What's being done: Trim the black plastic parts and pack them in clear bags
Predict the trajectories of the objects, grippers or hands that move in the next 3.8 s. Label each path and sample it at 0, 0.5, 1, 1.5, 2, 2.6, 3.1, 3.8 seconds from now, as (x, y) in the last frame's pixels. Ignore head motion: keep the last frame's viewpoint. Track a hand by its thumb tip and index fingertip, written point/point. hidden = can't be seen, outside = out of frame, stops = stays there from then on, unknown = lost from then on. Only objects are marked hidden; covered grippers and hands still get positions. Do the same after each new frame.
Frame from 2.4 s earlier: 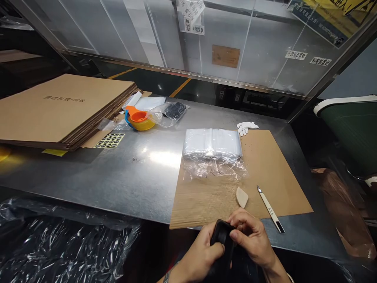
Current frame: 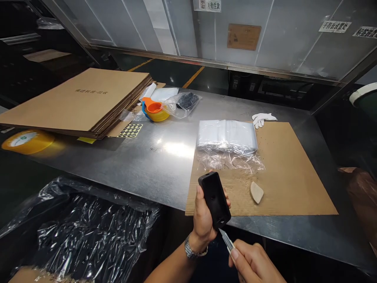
black plastic shell: (214, 200) (207, 201) (199, 202) (194, 205) (197, 204) (210, 204) (210, 206) (214, 206)
cream-handled utility knife: hidden hidden (226, 243) (223, 243) (232, 238) (242, 233) (239, 236) (242, 234)
left hand: (199, 184)/(216, 176) (191, 187)/(213, 188) (178, 196)/(192, 177) (171, 203)/(180, 179) (176, 202)/(186, 181) (196, 187)/(217, 192) (196, 188)/(217, 192) (203, 186)/(222, 196)

